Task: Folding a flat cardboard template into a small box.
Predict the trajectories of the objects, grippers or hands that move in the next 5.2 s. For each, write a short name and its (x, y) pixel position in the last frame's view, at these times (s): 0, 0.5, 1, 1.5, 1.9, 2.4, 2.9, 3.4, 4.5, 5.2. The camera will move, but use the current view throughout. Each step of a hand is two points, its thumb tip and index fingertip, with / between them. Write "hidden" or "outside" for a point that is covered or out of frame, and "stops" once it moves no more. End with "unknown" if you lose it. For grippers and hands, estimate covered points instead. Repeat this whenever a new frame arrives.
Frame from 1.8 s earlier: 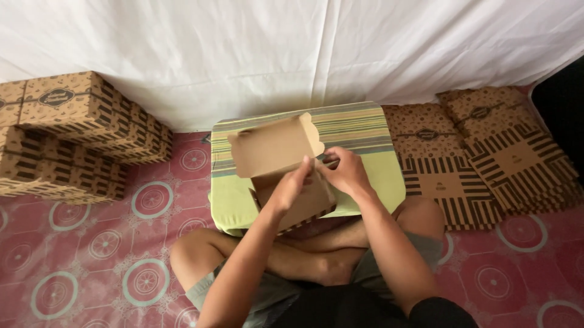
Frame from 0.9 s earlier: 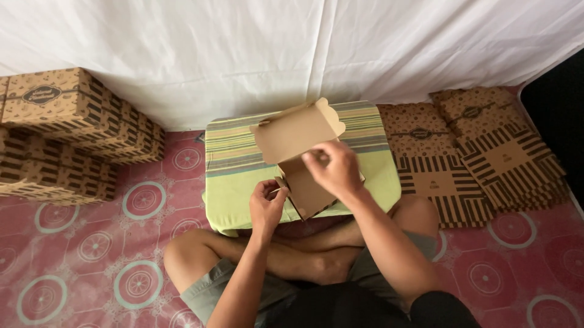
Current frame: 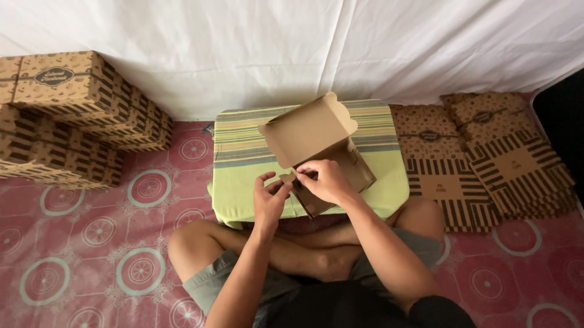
brown printed cardboard box: (317, 153) (318, 153) (318, 153) (318, 151) (317, 152) (316, 151) (319, 150) (318, 149) (313, 167) (314, 170)
left hand: (289, 183)/(274, 174) (292, 178)/(274, 175) (293, 177)/(276, 174) (293, 177)/(277, 173) (285, 176)/(284, 175) (290, 171)/(288, 168) (295, 171)/(291, 168) (297, 173)/(291, 171) (278, 174)/(273, 163) (275, 177)/(268, 160)
right hand: (300, 177)/(297, 170) (301, 178)/(296, 173) (300, 180)/(296, 174) (300, 178)/(295, 173) (299, 179)/(296, 174) (300, 174)/(299, 170) (300, 176)/(300, 171) (301, 171)/(304, 166) (345, 176)/(368, 147) (343, 175)/(354, 175)

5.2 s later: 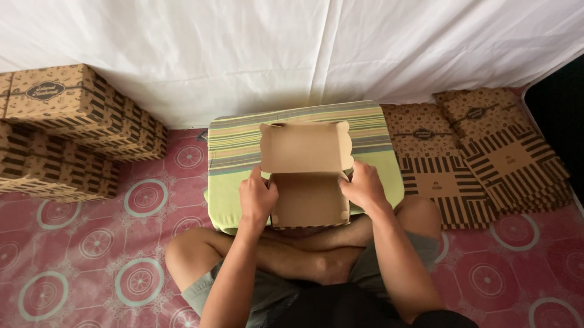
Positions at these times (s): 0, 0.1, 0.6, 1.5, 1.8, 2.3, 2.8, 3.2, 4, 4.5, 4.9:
brown printed cardboard box: (308, 175) (306, 173) (306, 171) (304, 173) (303, 172) (303, 172) (298, 172) (290, 186) (291, 194) (296, 196) (298, 194)
left hand: (269, 184)/(261, 168) (269, 185)/(261, 170) (280, 183)/(269, 174) (274, 179)/(270, 179) (261, 173)/(265, 169) (259, 170)/(256, 162) (296, 176)/(285, 157) (305, 180)/(300, 165) (294, 180)/(297, 179) (297, 181)/(298, 184) (295, 181)/(296, 186)
right hand: (337, 179)/(348, 178) (335, 178)/(348, 177) (328, 178)/(344, 168) (337, 171)/(336, 168) (346, 165)/(343, 158) (354, 144)/(349, 137) (332, 142)/(333, 134) (320, 167)/(311, 158) (301, 178)/(297, 167) (302, 177)/(297, 164) (308, 173)/(303, 168)

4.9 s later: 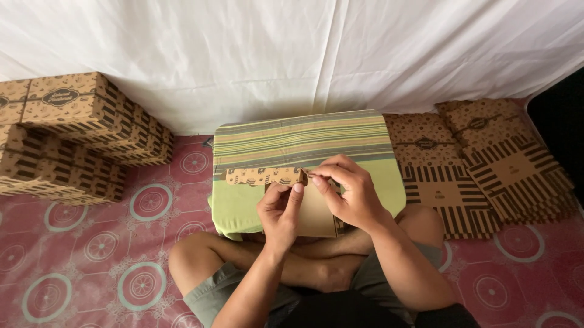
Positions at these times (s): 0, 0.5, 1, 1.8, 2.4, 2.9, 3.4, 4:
brown printed cardboard box: (304, 199) (309, 206) (305, 210) stops
left hand: (300, 186)/(302, 191) (307, 197)/(306, 196) (305, 194)/(304, 188) (304, 194)/(303, 188) (312, 204)/(299, 187) (303, 193)/(300, 190) (299, 193)/(301, 197) (307, 193)/(302, 197)
right hand: (314, 178)/(309, 173) (314, 186)/(314, 182) (311, 193)/(311, 190) (312, 194)/(306, 189) (307, 198)/(309, 184) (301, 204)/(308, 177) (298, 202)/(304, 176) (298, 203)/(302, 174)

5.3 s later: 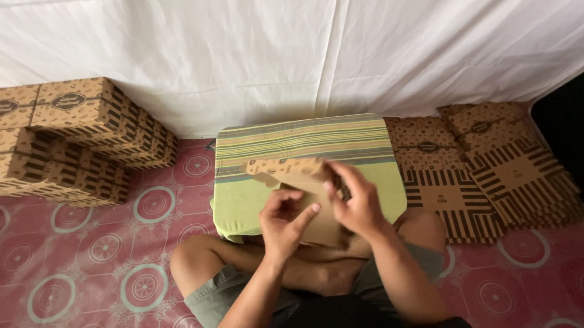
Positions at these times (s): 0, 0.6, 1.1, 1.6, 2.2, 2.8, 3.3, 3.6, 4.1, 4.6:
brown printed cardboard box: (306, 195) (315, 187) (318, 192) (333, 191) (336, 188) stops
left hand: (320, 208)/(300, 196) (270, 184)/(262, 176) (283, 191)/(278, 184) (300, 199)/(298, 193) (306, 201)/(305, 196) (304, 200)/(304, 198) (303, 200)/(302, 200) stops
right hand: (323, 181)/(324, 163) (349, 148)/(345, 141) (328, 191)/(331, 193) (311, 192)/(315, 190) (309, 196)/(311, 196) (312, 199)/(310, 198) (311, 203)/(309, 200) (311, 205)/(308, 202) (308, 208)/(308, 204) (309, 208)/(309, 207)

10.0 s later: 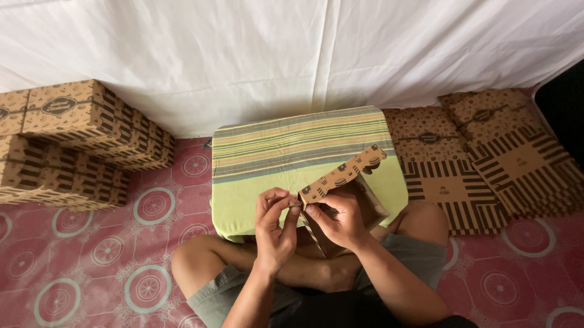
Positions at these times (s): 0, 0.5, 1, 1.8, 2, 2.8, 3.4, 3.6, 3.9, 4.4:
left hand: (296, 205)/(300, 203) (299, 205)/(302, 204) (299, 206)/(301, 204) (303, 207)/(299, 204) (301, 209)/(302, 206) (300, 208)/(303, 198) (310, 207)/(299, 188) (306, 204)/(295, 191) (314, 210)/(306, 191) (312, 210)/(304, 191)

